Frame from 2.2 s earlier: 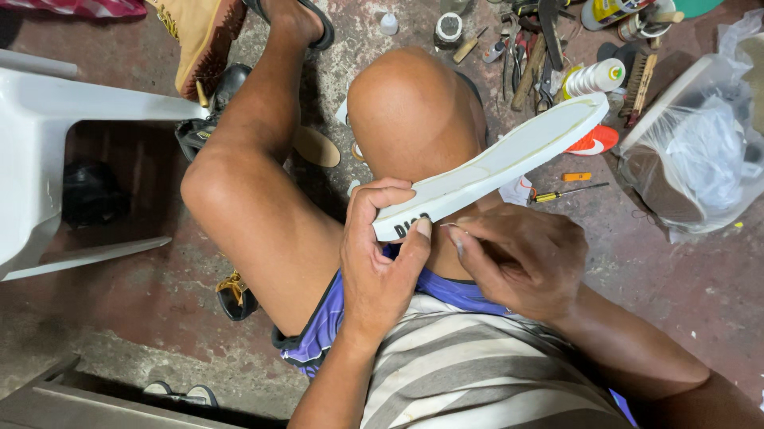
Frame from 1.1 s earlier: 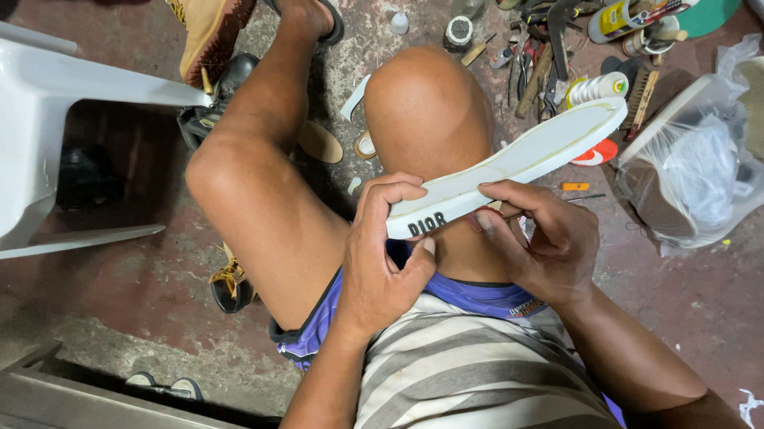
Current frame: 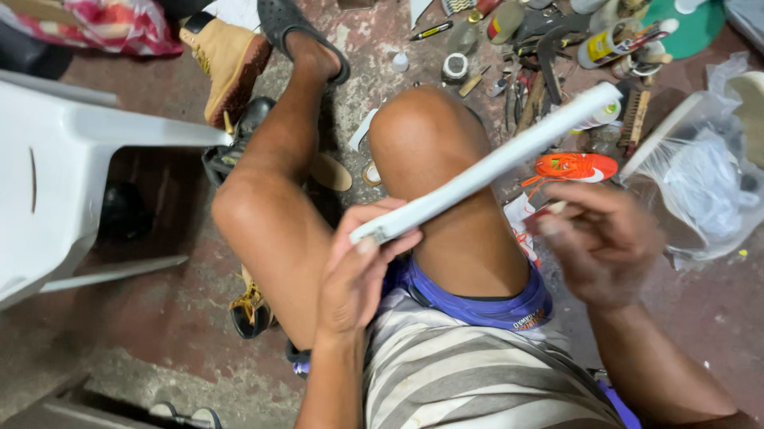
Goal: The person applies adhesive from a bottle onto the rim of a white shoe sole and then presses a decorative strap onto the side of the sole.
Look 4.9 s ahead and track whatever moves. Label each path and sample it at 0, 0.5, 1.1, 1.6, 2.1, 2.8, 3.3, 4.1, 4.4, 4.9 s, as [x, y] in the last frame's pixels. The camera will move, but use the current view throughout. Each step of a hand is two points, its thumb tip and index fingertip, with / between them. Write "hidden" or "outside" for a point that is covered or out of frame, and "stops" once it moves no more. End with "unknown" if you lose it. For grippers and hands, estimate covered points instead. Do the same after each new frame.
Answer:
white shoe sole with DIOR lettering: [487, 168] [365, 98] [372, 75] [368, 74] [377, 46] [375, 91] [383, 104] stops
translucent glue bottle with long nozzle: [400, 62] [400, 62] [400, 62] [411, 65] [462, 46] [527, 214] [519, 251] [509, 251] stops
left hand: [369, 241]/[391, 218] [312, 178]/[330, 149] [367, 138]/[362, 124] [375, 142]/[357, 121] [372, 140]/[354, 108] [379, 228]/[355, 168] [387, 236]/[358, 172] [392, 232]/[364, 171] stops
right hand: [550, 209]/[559, 183] [553, 174]/[554, 171] [467, 141]/[470, 125] [411, 85]/[411, 61] [464, 66]/[468, 50] [543, 223]/[560, 186] [527, 245]/[548, 217] [515, 243]/[535, 217] stops

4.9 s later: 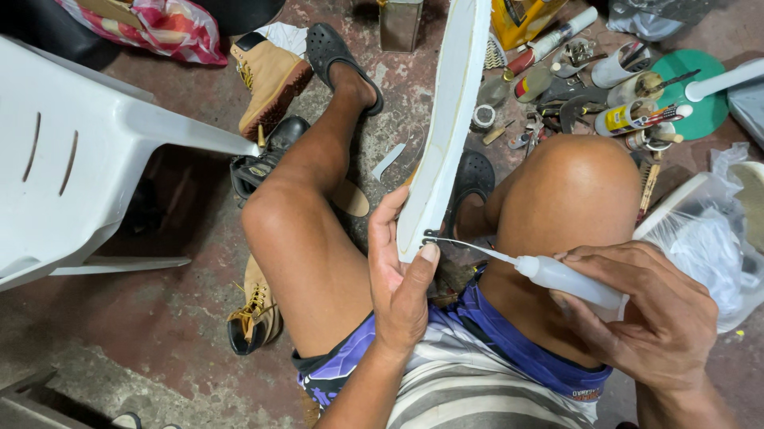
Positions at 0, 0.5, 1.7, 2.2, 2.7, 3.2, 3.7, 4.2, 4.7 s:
white shoe sole with DIOR lettering: [449, 123] [451, 123] [468, 110] [511, 102] [523, 106] [525, 111] [530, 112] [539, 108] [544, 109]
translucent glue bottle with long nozzle: [571, 281] [569, 281] [598, 179] [561, 147] [564, 145] [565, 147] [560, 150] [564, 147] [571, 145]
left hand: [433, 249]/[404, 189] [434, 248]/[406, 188] [445, 246]/[433, 171] [457, 235]/[478, 170] [456, 234]/[484, 175] [446, 230]/[479, 182] [447, 248]/[456, 173] [460, 249]/[461, 179] [461, 241]/[476, 189]
right hand: [555, 281]/[580, 255] [557, 278]/[580, 252] [587, 200]/[596, 160] [535, 148]/[551, 124] [529, 155]/[552, 133] [529, 160]/[550, 135] [527, 165]/[543, 140] [531, 163]/[547, 138] [539, 161]/[549, 135]

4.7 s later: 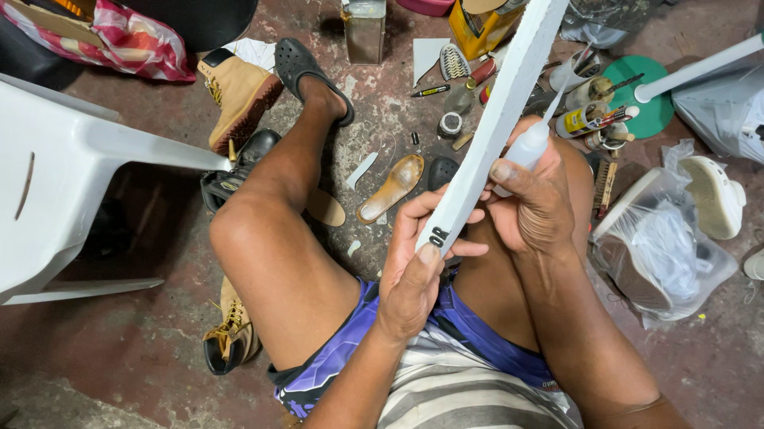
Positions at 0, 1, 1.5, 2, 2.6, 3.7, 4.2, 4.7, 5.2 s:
white shoe sole with DIOR lettering: [499, 119] [492, 120] [490, 132] [503, 131] [496, 132] [493, 132] stops
translucent glue bottle with long nozzle: [524, 151] [523, 156] [637, 231] [618, 274] [608, 269] [605, 273] [610, 274] [609, 273] [604, 273]
left hand: [430, 246]/[443, 196] [417, 250]/[441, 191] [450, 266]/[428, 194] [455, 276]/[422, 199] [448, 274]/[420, 201] [445, 272]/[420, 199] stops
right hand: [499, 167]/[507, 143] [497, 169]/[509, 152] [643, 250]/[649, 221] [602, 284]/[653, 263] [589, 277]/[643, 253] [586, 280]/[639, 260] [592, 281]/[647, 262] [589, 280]/[646, 259] [583, 276]/[640, 266]

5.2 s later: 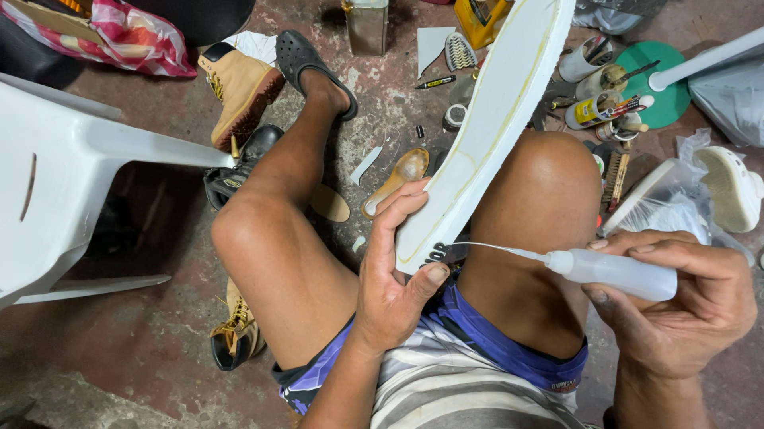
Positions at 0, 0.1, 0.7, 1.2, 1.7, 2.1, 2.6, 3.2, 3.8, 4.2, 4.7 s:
white shoe sole with DIOR lettering: [492, 126] [492, 127] [490, 126] [487, 124] [460, 107] [483, 90] [480, 99] [462, 104] [458, 104] [450, 108] [451, 108]
translucent glue bottle with long nozzle: [614, 273] [613, 273] [613, 272] [620, 272] [618, 215] [554, 167] [509, 180] [497, 181] [493, 177] [487, 181] [486, 179]
left hand: [443, 272]/[422, 196] [442, 272]/[422, 196] [441, 271]/[421, 196] [438, 268]/[419, 194] [428, 250]/[418, 166] [450, 241]/[434, 154] [450, 239]/[437, 161] [444, 227]/[417, 161] [446, 230]/[424, 166] stops
right hand: [592, 276]/[653, 266] [592, 276]/[651, 266] [593, 275]/[649, 264] [600, 276]/[657, 264] [596, 236]/[622, 205] [522, 180]/[542, 152] [470, 195]/[503, 168] [456, 195]/[491, 165] [456, 187]/[487, 163] [445, 188]/[476, 164] [446, 185]/[476, 161]

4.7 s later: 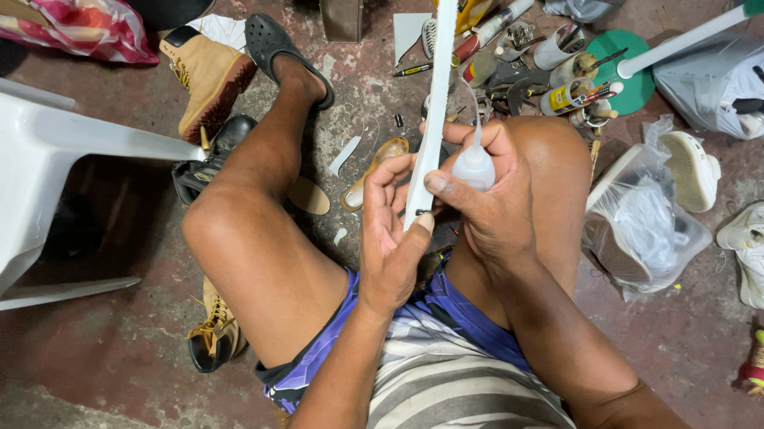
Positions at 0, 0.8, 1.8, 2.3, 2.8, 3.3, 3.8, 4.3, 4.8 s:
white shoe sole with DIOR lettering: [437, 95] [451, 100] [390, 120] [385, 121] [393, 122] [428, 146] [454, 177] [448, 181] [446, 182]
translucent glue bottle with long nozzle: [473, 169] [480, 160] [501, 184] [502, 185] [504, 184] [470, 189] [452, 203] stops
left hand: [431, 217]/[408, 157] [436, 236]/[403, 150] [303, 185]/[310, 140] [307, 174]/[307, 137] [311, 175]/[311, 137] [352, 194]/[359, 156] [387, 219]/[398, 187] stops
right hand: [433, 175]/[463, 150] [457, 154]/[468, 135] [484, 184]/[486, 160] [482, 184]/[488, 165] [483, 184]/[486, 163] [437, 202]/[436, 176] [422, 212]/[423, 185] stops

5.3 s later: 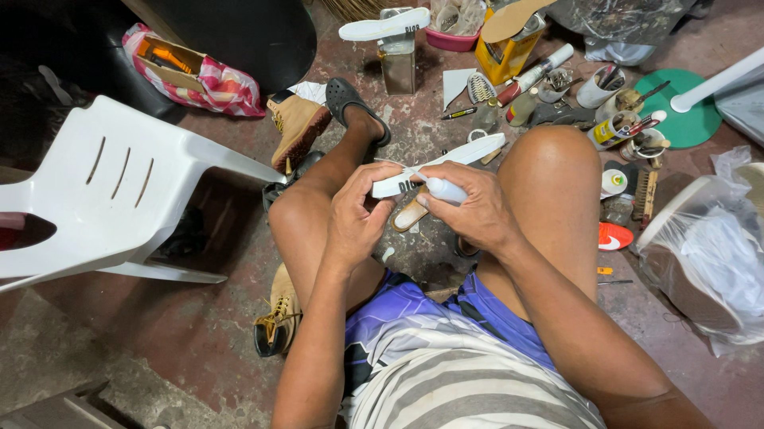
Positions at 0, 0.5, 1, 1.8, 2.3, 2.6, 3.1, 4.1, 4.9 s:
white shoe sole with DIOR lettering: [439, 166] [403, 143] [388, 134] [368, 130] [378, 93] [405, 98] [403, 101] [398, 98] [386, 85]
white shoe sole with DIOR lettering: [384, 26] [384, 26] [384, 26] [384, 26] [384, 26] [384, 26] [384, 26] [384, 26] [364, 33]
translucent glue bottle with long nozzle: [444, 188] [475, 177] [487, 170] [526, 46] [487, 88] [471, 122] [441, 104] [429, 105] [429, 105]
left hand: [390, 200]/[396, 173] [350, 174]/[353, 150] [341, 168]/[338, 146] [338, 148]/[333, 136] [355, 115]/[352, 112] [383, 121]/[377, 116] [390, 126]/[384, 120] [388, 125]/[381, 119] [347, 85]/[342, 76]
right hand: [421, 198]/[417, 175] [444, 185]/[446, 160] [454, 177]/[456, 149] [521, 55]/[524, 49] [479, 103]/[479, 97] [463, 135]/[461, 131] [434, 118]/[440, 111] [454, 88]/[456, 73] [419, 13]/outside

